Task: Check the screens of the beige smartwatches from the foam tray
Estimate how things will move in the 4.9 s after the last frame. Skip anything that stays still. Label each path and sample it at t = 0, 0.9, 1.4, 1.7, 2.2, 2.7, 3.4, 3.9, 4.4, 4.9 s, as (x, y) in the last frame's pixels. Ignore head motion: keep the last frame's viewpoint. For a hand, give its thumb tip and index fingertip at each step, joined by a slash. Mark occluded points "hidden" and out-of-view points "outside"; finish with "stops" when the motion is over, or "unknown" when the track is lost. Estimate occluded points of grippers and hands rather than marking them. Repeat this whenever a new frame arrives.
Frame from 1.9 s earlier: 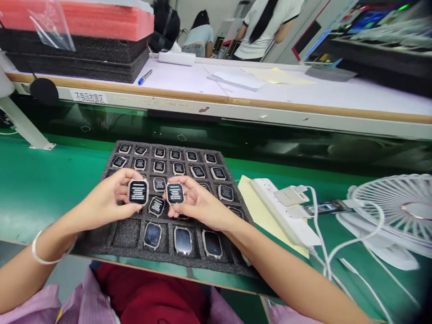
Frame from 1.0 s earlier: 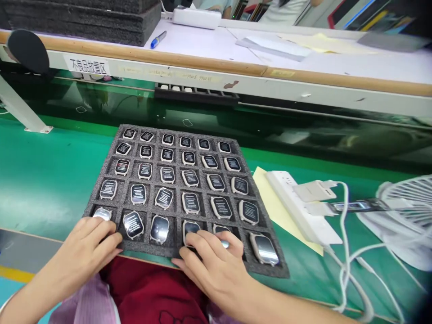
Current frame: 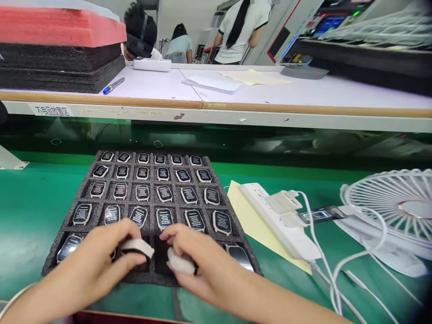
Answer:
beige smartwatch: (137, 249) (124, 196) (125, 199) (123, 199) (126, 200) stops
beige smartwatch: (181, 262) (148, 199) (145, 204) (147, 206) (148, 204) (146, 206) stops
left hand: (139, 246)/(141, 245) (133, 201)/(133, 185) (133, 202)/(135, 186) (132, 202)/(134, 186) (133, 202)/(137, 187) (133, 204)/(136, 190) stops
right hand: (176, 260)/(181, 257) (149, 204)/(145, 189) (147, 207)/(140, 192) (150, 210)/(142, 194) stops

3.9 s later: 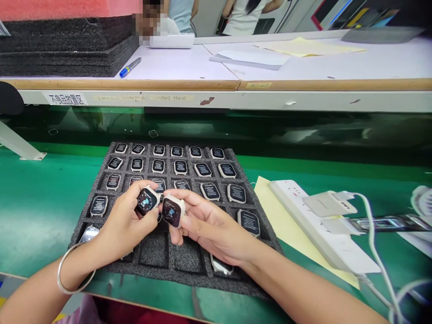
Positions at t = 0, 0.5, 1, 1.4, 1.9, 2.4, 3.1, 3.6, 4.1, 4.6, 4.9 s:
beige smartwatch: (147, 201) (147, 200) (148, 200) (148, 199) (149, 204) (152, 192) (158, 201) (158, 202) (158, 198) (162, 206) (162, 206)
beige smartwatch: (173, 212) (173, 210) (173, 210) (173, 210) (174, 214) (182, 197) (182, 201) (182, 202) (183, 200) (188, 204) (187, 203)
left hand: (156, 205)/(160, 189) (157, 205)/(159, 188) (157, 205)/(159, 187) (157, 205)/(160, 186) (157, 208)/(161, 190) (157, 186)/(152, 172) (166, 206)/(159, 186) (168, 206)/(162, 187) (170, 208)/(161, 182) (163, 203)/(164, 191) (164, 205)/(165, 192)
right hand: (178, 217)/(165, 196) (179, 216)/(165, 195) (178, 214)/(164, 193) (179, 216)/(165, 195) (181, 219)/(167, 198) (189, 197)/(173, 181) (186, 210)/(174, 187) (183, 210)/(173, 187) (184, 216)/(175, 186) (185, 205)/(177, 189) (184, 206)/(177, 189)

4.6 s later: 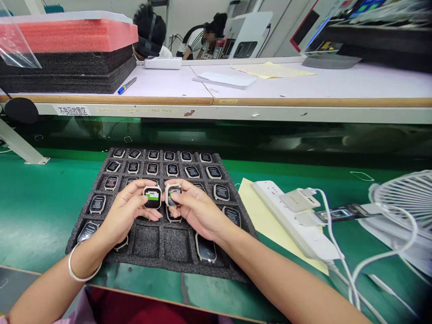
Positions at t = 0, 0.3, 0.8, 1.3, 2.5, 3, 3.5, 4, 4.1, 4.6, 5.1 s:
beige smartwatch: (152, 197) (152, 198) (150, 196) (149, 193) (125, 243) (143, 196) (149, 194) (151, 192) stops
beige smartwatch: (173, 195) (173, 195) (171, 194) (170, 192) (181, 244) (176, 192) (170, 192) stops
left hand: (153, 195)/(154, 186) (153, 196)/(155, 186) (152, 195)/(153, 185) (154, 198)/(152, 179) (177, 279)/(154, 215) (157, 207)/(153, 183) (159, 203)/(151, 176) (156, 200)/(152, 176) stops
right hand: (169, 194)/(166, 185) (169, 196)/(166, 185) (169, 195)/(164, 184) (173, 203)/(165, 180) (162, 221)/(163, 193) (181, 205)/(173, 176) (173, 195)/(167, 183) (175, 200)/(168, 180) (175, 200)/(168, 180) (175, 201)/(168, 180) (177, 203)/(168, 180)

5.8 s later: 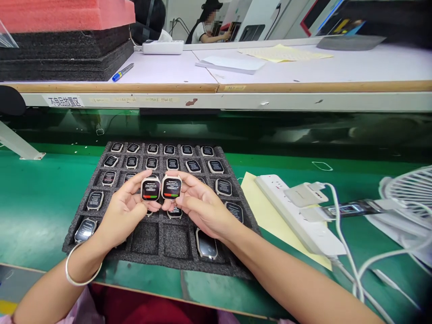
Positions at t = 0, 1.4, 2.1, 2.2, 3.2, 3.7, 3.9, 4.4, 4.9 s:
beige smartwatch: (151, 189) (154, 195) (148, 46) outside hidden hidden hidden hidden hidden
beige smartwatch: (171, 187) (176, 191) (200, 44) outside hidden hidden hidden hidden hidden
left hand: (155, 200)/(153, 172) (151, 199)/(156, 179) (162, 78)/outside unknown

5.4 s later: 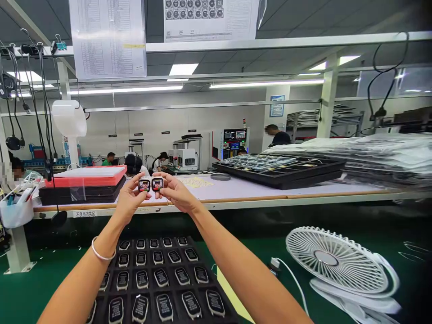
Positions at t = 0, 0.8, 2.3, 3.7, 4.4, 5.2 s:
beige smartwatch: (144, 185) (145, 235) (148, 302) (153, 306) outside outside
beige smartwatch: (157, 184) (158, 233) (163, 296) (168, 298) outside outside
left hand: (152, 192)/(145, 173) (152, 243)/(148, 220) (152, 308)/(152, 286) (153, 301)/(155, 287) outside outside
right hand: (161, 192)/(154, 176) (163, 245)/(155, 223) (168, 309)/(159, 290) (164, 301)/(163, 295) outside/(161, 321) outside

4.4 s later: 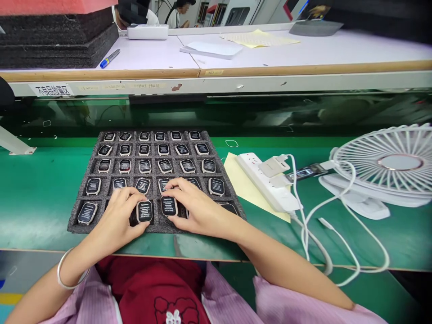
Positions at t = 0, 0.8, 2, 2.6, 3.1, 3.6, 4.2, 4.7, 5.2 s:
beige smartwatch: (200, 214) (205, 214) (133, 165) (134, 167) stops
beige smartwatch: (229, 209) (226, 213) (154, 168) (157, 171) (157, 172) (157, 173) (158, 172) stops
left hand: (144, 218)/(149, 203) (199, 221)/(199, 209) (143, 168)/(141, 152) (144, 171)/(140, 152) (145, 170)/(143, 154) stops
right hand: (171, 216)/(161, 199) (227, 214)/(224, 208) (154, 170)/(148, 157) (159, 171)/(149, 161) stops

